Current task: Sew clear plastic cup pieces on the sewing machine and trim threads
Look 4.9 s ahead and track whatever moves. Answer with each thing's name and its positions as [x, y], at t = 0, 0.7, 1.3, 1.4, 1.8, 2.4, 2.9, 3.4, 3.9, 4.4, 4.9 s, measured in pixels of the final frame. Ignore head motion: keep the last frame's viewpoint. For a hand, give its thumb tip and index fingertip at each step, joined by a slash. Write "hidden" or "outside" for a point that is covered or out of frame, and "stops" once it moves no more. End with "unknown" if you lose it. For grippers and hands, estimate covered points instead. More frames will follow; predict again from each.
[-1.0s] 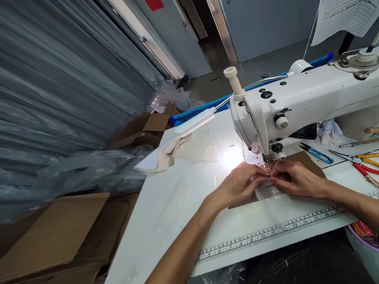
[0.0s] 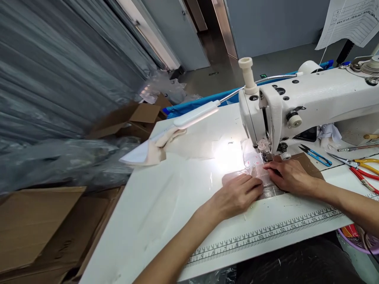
clear plastic cup piece: [258, 175] [261, 179] [266, 178] [266, 178] [266, 177] [266, 177] [265, 176] [262, 177] [263, 176] [260, 171] [258, 170]
left hand: [261, 192]/[264, 190] [258, 179]/[259, 180] [261, 185]/[266, 187] [262, 186]/[267, 186] [262, 185]/[270, 183] [263, 184]/[269, 184] [263, 185]/[268, 184] [266, 189]/[265, 171] [264, 181]/[265, 167] [260, 169]/[263, 159] [261, 170]/[263, 158]
right hand: [268, 170]/[262, 167] [279, 192]/[263, 188] [278, 170]/[267, 171] [276, 174]/[264, 169] [276, 175]/[264, 171] [278, 175]/[264, 169] [279, 184]/[267, 184] [279, 185]/[268, 183] [279, 185]/[267, 184] [275, 177]/[263, 174] [273, 176]/[262, 173]

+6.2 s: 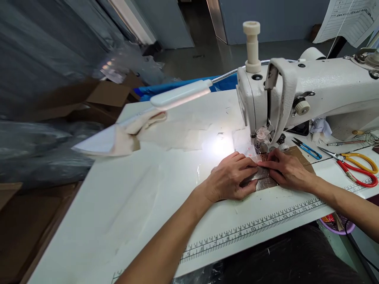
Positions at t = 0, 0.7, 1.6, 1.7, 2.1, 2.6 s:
clear plastic cup piece: [255, 164] [252, 161] [249, 152] [248, 152] [247, 150] [246, 149]
left hand: [256, 180]/[259, 175] [252, 176]/[258, 170] [255, 170]/[255, 159] [256, 169]/[255, 158] [256, 168]/[253, 159] [251, 158]/[249, 149]
right hand: [268, 169]/[256, 165] [266, 167]/[254, 159] [267, 161]/[258, 156] [269, 158]/[262, 155] [268, 150]/[269, 158] [275, 155]/[272, 148]

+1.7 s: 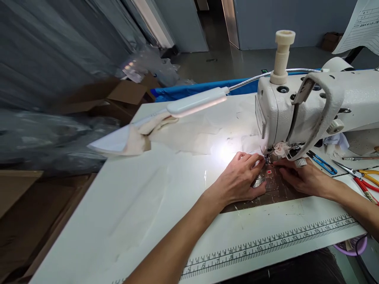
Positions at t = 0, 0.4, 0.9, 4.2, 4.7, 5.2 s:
clear plastic cup piece: hidden hidden hidden [188, 144] [210, 150] [252, 187]
left hand: [266, 180]/[265, 167] [266, 178]/[263, 168] [262, 167]/[260, 157] [183, 145]/[182, 142] [204, 152]/[204, 160] [239, 187]/[244, 178]
right hand: [281, 169]/[273, 165] [280, 160]/[280, 167] [286, 166]/[283, 157] unknown

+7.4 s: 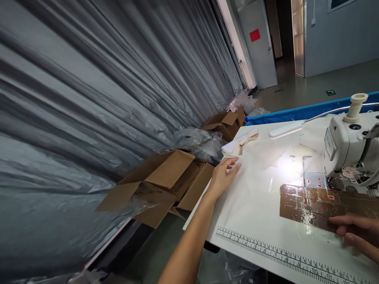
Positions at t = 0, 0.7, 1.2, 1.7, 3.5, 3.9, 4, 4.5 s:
clear plastic cup piece: [252, 158] [278, 155] [319, 206] [320, 207] [315, 205] [318, 202] [318, 203] [328, 206]
left hand: [242, 165]/[240, 160] [271, 159]/[272, 163] [304, 200]/[309, 194] [305, 192]/[305, 194] [310, 164]/[309, 167] [316, 155]/[321, 160] [317, 166]/[323, 169] [338, 237]/[334, 195]

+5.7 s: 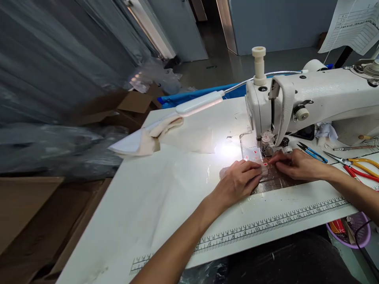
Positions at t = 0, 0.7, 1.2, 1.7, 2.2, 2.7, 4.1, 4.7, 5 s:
clear plastic cup piece: [262, 171] [262, 171] [262, 168] [262, 169] [261, 169] [261, 170] [257, 166] [259, 164] [258, 163]
left hand: [261, 175]/[263, 175] [262, 172]/[264, 175] [260, 169]/[265, 172] [261, 169]/[265, 172] [259, 170]/[261, 173] [260, 171]/[263, 174] [257, 167]/[257, 154] [259, 164]/[260, 157] [259, 165]/[260, 155]
right hand: [276, 166]/[267, 168] [272, 172]/[260, 168] [274, 165]/[263, 163] [269, 167]/[259, 162] [273, 168]/[260, 164] [272, 169]/[260, 164] [273, 176]/[263, 174] [274, 171]/[263, 169] [273, 170]/[262, 167]

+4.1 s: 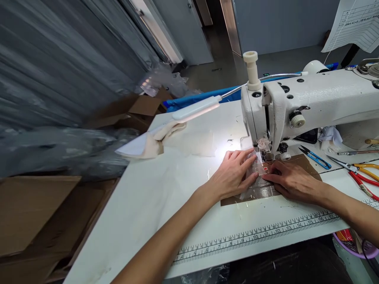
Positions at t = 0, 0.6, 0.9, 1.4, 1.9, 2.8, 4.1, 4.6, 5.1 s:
left hand: [257, 172]/[257, 159] [259, 168]/[261, 161] [259, 170]/[261, 159] [259, 170]/[260, 161] [261, 170]/[261, 160] [259, 170]/[263, 165] [261, 184]/[264, 183] [262, 187]/[265, 182] [261, 185]/[262, 180]
right hand: [274, 181]/[263, 179] [275, 176]/[264, 174] [273, 176]/[263, 172] [274, 175]/[262, 172] [272, 175]/[262, 171] [272, 175]/[262, 173] [273, 176]/[262, 172] [274, 176]/[262, 173] [273, 175]/[262, 169]

